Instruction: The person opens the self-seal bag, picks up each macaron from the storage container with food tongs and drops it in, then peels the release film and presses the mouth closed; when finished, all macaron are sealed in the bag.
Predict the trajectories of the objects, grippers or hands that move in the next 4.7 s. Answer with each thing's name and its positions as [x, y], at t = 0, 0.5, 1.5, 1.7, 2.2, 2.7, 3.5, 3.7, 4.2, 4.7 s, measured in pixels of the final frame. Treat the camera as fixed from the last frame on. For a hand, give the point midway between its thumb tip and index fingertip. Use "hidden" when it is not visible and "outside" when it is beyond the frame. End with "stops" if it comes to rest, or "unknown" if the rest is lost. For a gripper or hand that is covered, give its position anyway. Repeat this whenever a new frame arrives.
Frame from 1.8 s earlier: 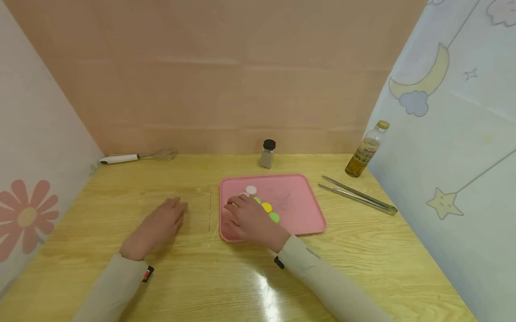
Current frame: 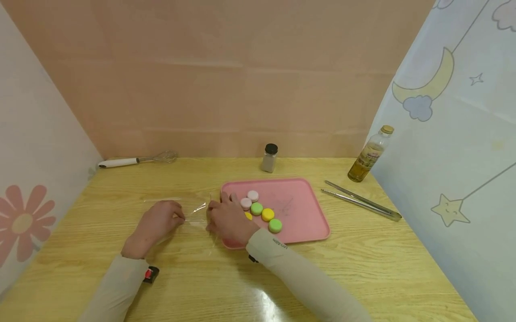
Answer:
left hand: [184, 224] [181, 217] [176, 215] [177, 214] [172, 216] [171, 212] stops
right hand: [210, 228] [209, 227] [210, 228] [210, 228] [210, 229] [211, 226] [243, 215] [262, 218] [321, 230] [370, 238]

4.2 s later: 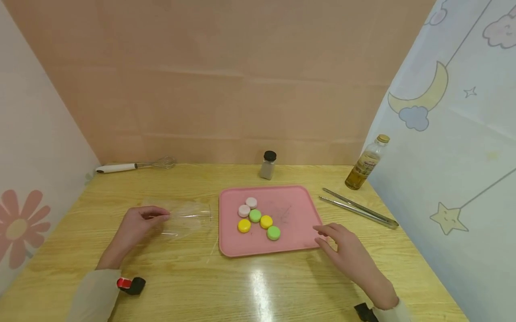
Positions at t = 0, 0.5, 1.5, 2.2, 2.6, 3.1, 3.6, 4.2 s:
right hand: [320, 236] [368, 245] [399, 230] [388, 219] [378, 215] [373, 213] stops

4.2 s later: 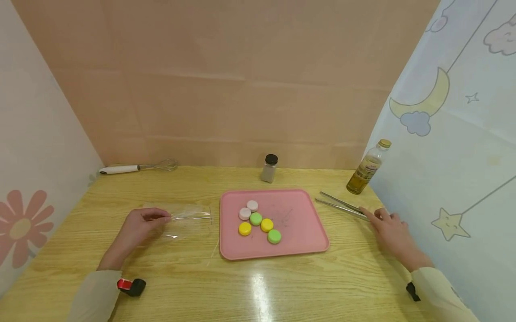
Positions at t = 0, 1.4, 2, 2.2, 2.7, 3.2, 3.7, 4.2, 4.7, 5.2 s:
metal food tongs: [355, 211] [323, 238] [314, 242] [313, 241] [313, 240] [308, 236] [274, 223] [247, 219] [224, 220] [209, 222]
green macaron: [274, 236] [274, 236] [274, 236] [274, 236] [273, 235] [267, 233] [235, 220] [210, 219] [187, 223] [172, 227]
right hand: [372, 217] [346, 242] [333, 245] [332, 245] [332, 244] [329, 238] [291, 227] [263, 222] [241, 222] [226, 222]

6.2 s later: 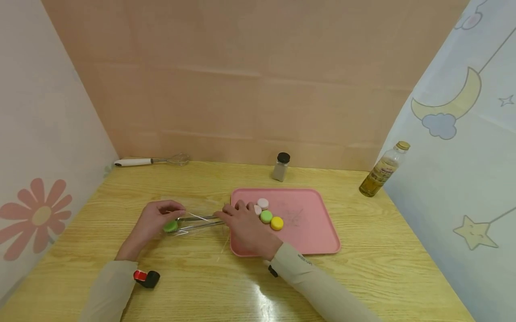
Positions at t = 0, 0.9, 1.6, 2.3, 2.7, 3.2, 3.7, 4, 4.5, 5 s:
metal food tongs: [206, 221] [229, 222] [261, 224] [303, 236] [323, 243] [321, 241] [314, 236] [314, 236] [314, 236] [295, 230]
yellow macaron: [277, 223] [277, 223] [277, 223] [277, 223] [277, 223] [277, 223] [277, 223] [276, 224] [276, 223] [254, 221]
right hand: [227, 220] [248, 224] [279, 229] [325, 244] [345, 253] [342, 249] [333, 245] [333, 245] [336, 244] [314, 238]

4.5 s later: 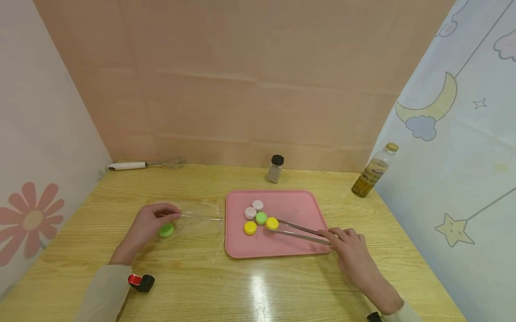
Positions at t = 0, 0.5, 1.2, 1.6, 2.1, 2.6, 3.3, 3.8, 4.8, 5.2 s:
metal food tongs: [310, 235] [290, 229] [255, 220] [236, 218] [221, 218] [215, 215] [210, 215] [214, 215] [252, 224] [270, 229]
yellow macaron: [272, 223] [250, 221] [217, 217] [200, 218] [185, 218] [180, 216] hidden hidden hidden hidden
right hand: [330, 243] [309, 237] [272, 225] [255, 221] [237, 219] [230, 217] [225, 217] [230, 218] [271, 230] [291, 237]

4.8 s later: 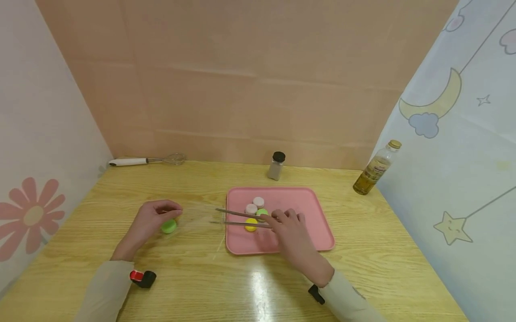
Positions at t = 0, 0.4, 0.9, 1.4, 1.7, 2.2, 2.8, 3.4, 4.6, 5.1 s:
metal food tongs: [253, 221] [271, 226] [290, 234] [289, 235] [287, 234] [287, 235] [273, 224] [254, 221] [217, 224] [214, 226]
yellow macaron: [251, 224] [251, 224] [251, 224] [251, 224] [251, 224] [251, 225] [236, 216] [216, 216] [182, 229] [179, 232]
right hand: [272, 227] [292, 235] [315, 243] [317, 245] [311, 243] [308, 243] [292, 233] [272, 227] [238, 226] [235, 226]

